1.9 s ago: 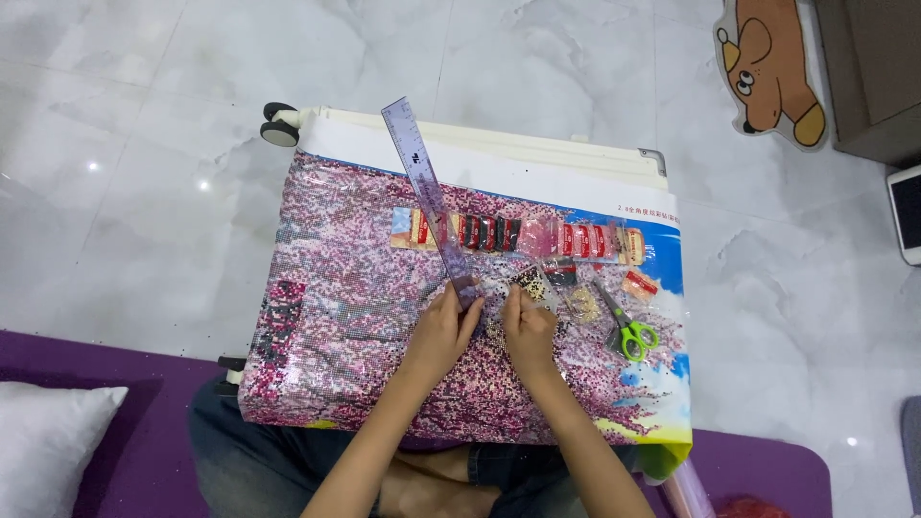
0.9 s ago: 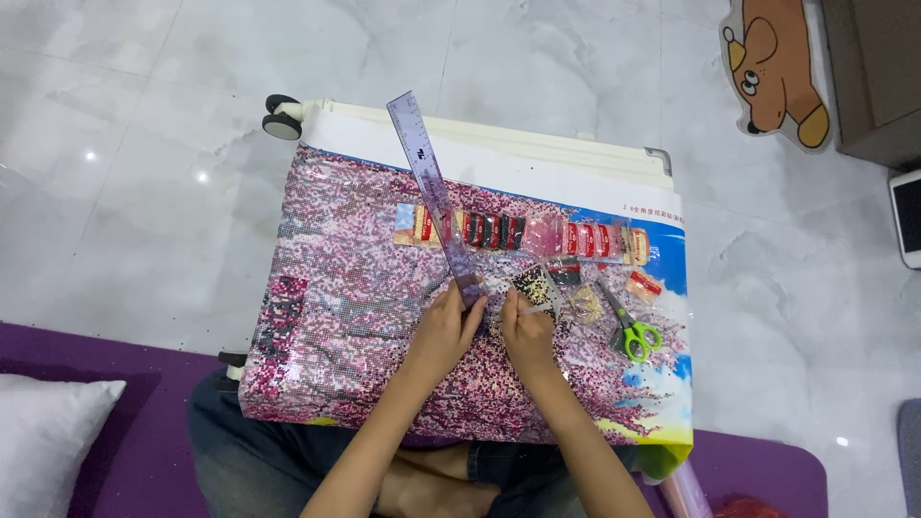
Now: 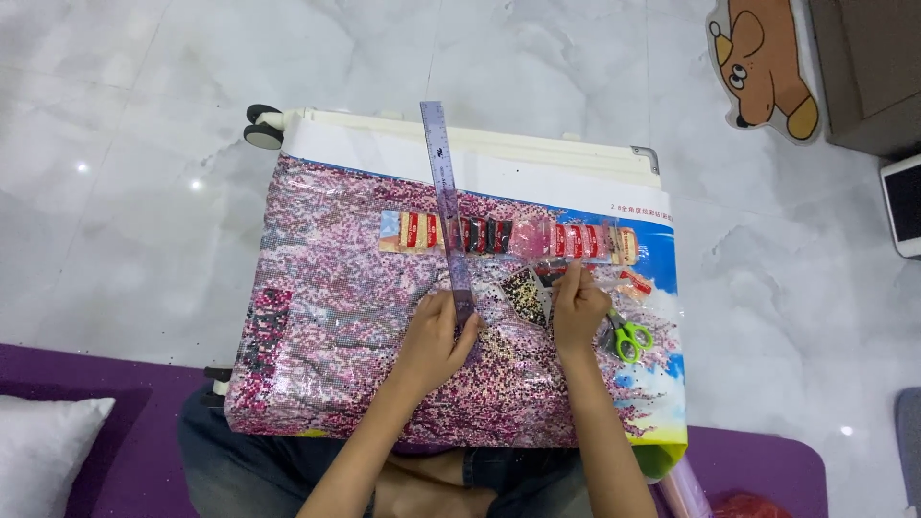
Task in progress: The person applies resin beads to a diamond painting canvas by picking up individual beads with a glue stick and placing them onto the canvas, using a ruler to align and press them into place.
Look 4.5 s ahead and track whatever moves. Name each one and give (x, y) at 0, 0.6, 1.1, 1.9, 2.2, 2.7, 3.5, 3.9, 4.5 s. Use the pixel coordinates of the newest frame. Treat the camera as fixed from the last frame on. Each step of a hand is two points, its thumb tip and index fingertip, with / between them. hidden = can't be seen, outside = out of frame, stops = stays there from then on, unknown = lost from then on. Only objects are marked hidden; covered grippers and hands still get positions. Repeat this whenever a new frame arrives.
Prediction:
translucent purple ruler: (449, 219) (447, 219) (446, 218) (414, 218) (423, 216) (429, 216) stops
thin clear bead applicator glue stick: (577, 273) (570, 281) (569, 281) (518, 308) (513, 309) (503, 314) (514, 311) stops
left hand: (474, 317)/(468, 308) (475, 319)/(469, 311) (473, 316)/(470, 311) (469, 307)/(461, 291) (471, 307)/(462, 289) (470, 309)/(461, 291) (469, 308)/(463, 292) stops
right hand: (575, 262)/(552, 289) (565, 265)/(548, 293) (563, 266)/(546, 295) (509, 300)/(497, 332) (505, 301)/(497, 337) (488, 306)/(490, 334) (504, 303)/(496, 334) (514, 303)/(498, 328) (505, 302)/(494, 328)

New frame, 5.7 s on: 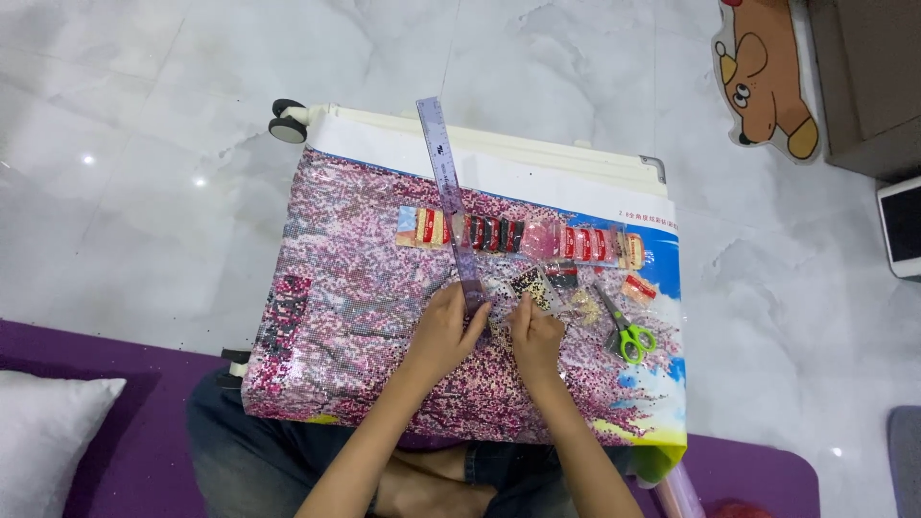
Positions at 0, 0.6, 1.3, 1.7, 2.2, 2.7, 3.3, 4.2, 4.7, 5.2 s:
translucent purple ruler: (453, 217) (489, 227) (404, 216) (407, 211) (419, 206) (425, 206) (433, 212) (439, 225) (440, 224) (467, 225)
thin clear bead applicator glue stick: (530, 307) (563, 320) (582, 276) (581, 276) (574, 280) (570, 280) (576, 294) (531, 324) (530, 319) (583, 318)
left hand: (485, 306)/(477, 294) (490, 315)/(484, 304) (482, 309)/(464, 289) (475, 299)/(464, 289) (465, 295)/(466, 289) (464, 297)/(466, 290) (467, 305)/(470, 292) (482, 311)/(475, 288) stops
right hand: (526, 297)/(508, 324) (579, 296)/(539, 316) (582, 259)/(555, 278) (576, 264)/(557, 289) (560, 264)/(549, 288) (552, 260)/(544, 286) (570, 277)/(546, 301) (511, 304)/(508, 328) (515, 305)/(507, 324) (592, 298)/(559, 309)

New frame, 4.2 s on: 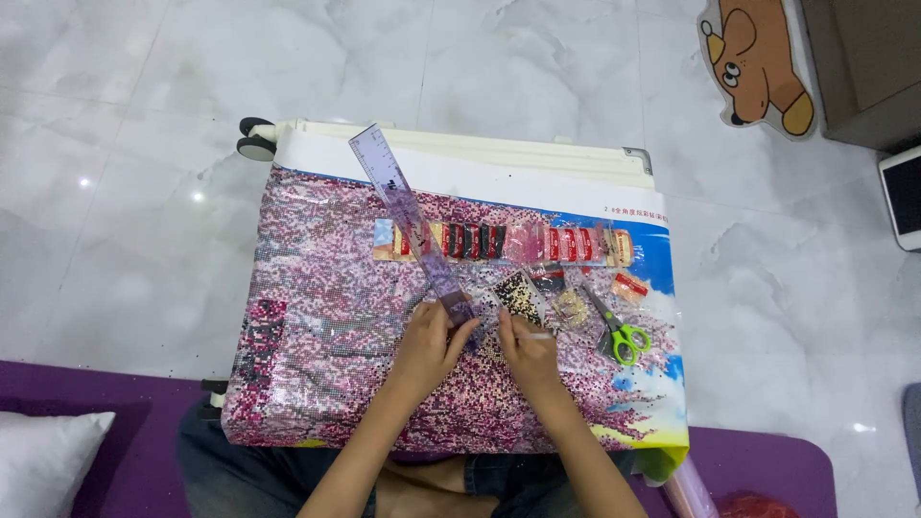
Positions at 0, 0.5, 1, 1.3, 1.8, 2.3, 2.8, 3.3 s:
translucent purple ruler: (420, 237) (421, 236) (448, 236) (466, 247) (469, 254) (471, 250) (420, 233) (422, 242)
thin clear bead applicator glue stick: (522, 332) (521, 328) (575, 324) (596, 315) (564, 285) (555, 277) (559, 288) (524, 323)
left hand: (470, 324)/(462, 300) (469, 324)/(461, 302) (472, 329)/(466, 315) (474, 332)/(470, 321) (476, 335)/(468, 324) (474, 336)/(467, 321) (467, 321)/(458, 312) (469, 323)/(461, 297)
right hand: (500, 313)/(499, 338) (504, 314)/(498, 334) (583, 303)/(550, 316) (610, 303)/(582, 306) (563, 263)/(547, 283) (546, 260)/(535, 288) (547, 272)/(531, 299) (503, 307)/(500, 335)

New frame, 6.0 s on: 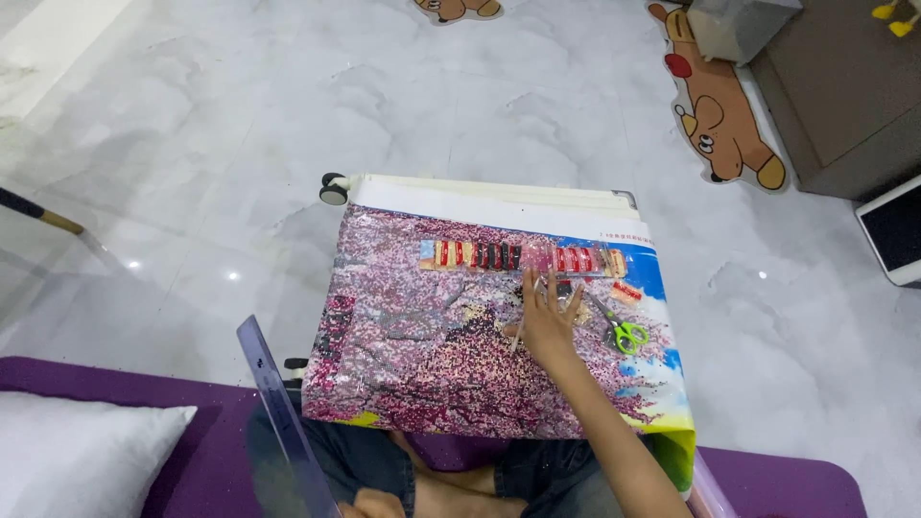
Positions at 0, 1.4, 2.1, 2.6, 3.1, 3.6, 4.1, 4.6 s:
translucent purple ruler: (294, 439) (388, 288) (438, 255) stops
thin clear bead applicator glue stick: (521, 329) (580, 292) (567, 279) (562, 280) (556, 278) (559, 278) (549, 307) (532, 316)
left hand: outside (460, 326)/(469, 315) (485, 303)/(493, 300) (485, 301)/(493, 298) stops
right hand: (502, 327)/(529, 265) (589, 272)/(560, 292) (550, 269)/(541, 287) (549, 268)/(543, 290) (542, 266)/(547, 294) (548, 265)/(547, 294) (537, 288)/(525, 311) (516, 303)/(513, 328)

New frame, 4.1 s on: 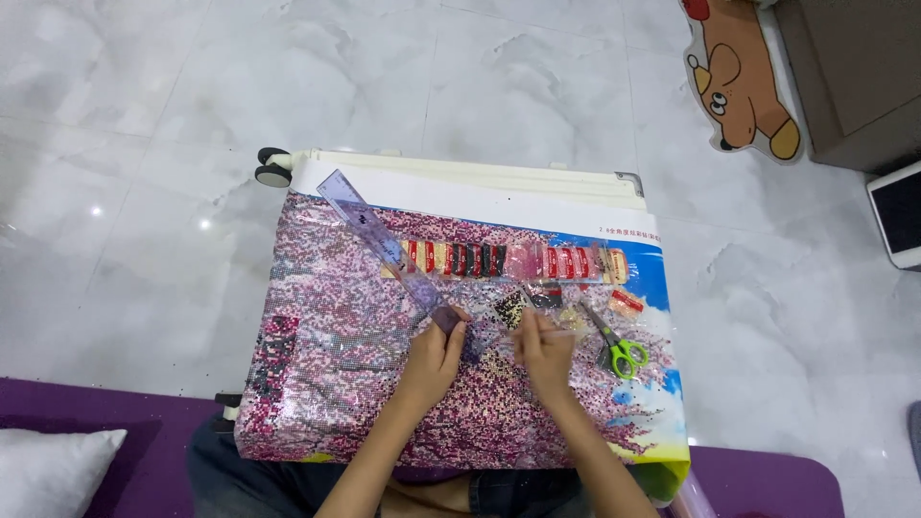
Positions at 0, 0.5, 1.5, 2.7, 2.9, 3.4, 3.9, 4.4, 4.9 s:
thin clear bead applicator glue stick: (540, 332) (519, 341) (512, 346) (557, 290) (556, 289) (549, 291) (556, 289) (552, 291) (545, 290)
right hand: (527, 309)/(511, 334) (501, 326)/(496, 352) (494, 330)/(496, 354) (550, 273)/(535, 303) (545, 273)/(532, 301) (536, 274)/(528, 301) (545, 270)/(532, 298) (539, 276)/(527, 298) (530, 281)/(525, 296)

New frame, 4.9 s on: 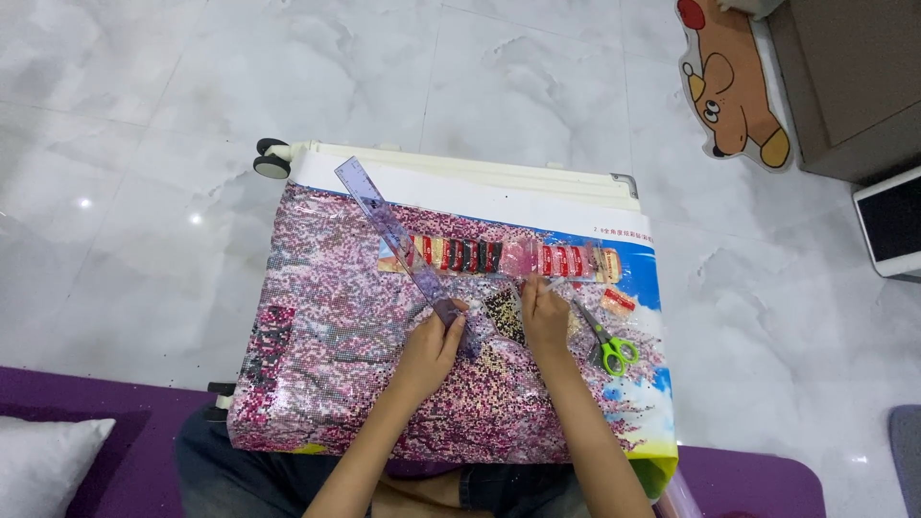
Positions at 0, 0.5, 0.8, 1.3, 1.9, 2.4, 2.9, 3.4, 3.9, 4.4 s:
thin clear bead applicator glue stick: (543, 289) (541, 290) (555, 295) (529, 349) (518, 352) (518, 352) (514, 350) (566, 304) (548, 286) (542, 289)
right hand: (528, 279)/(523, 295) (530, 280)/(525, 297) (553, 280)/(537, 299) (516, 324)/(496, 347) (500, 326)/(493, 350) (501, 327)/(494, 351) (499, 328)/(492, 349) (564, 287)/(541, 309) (539, 271)/(524, 297) (530, 275)/(519, 296)

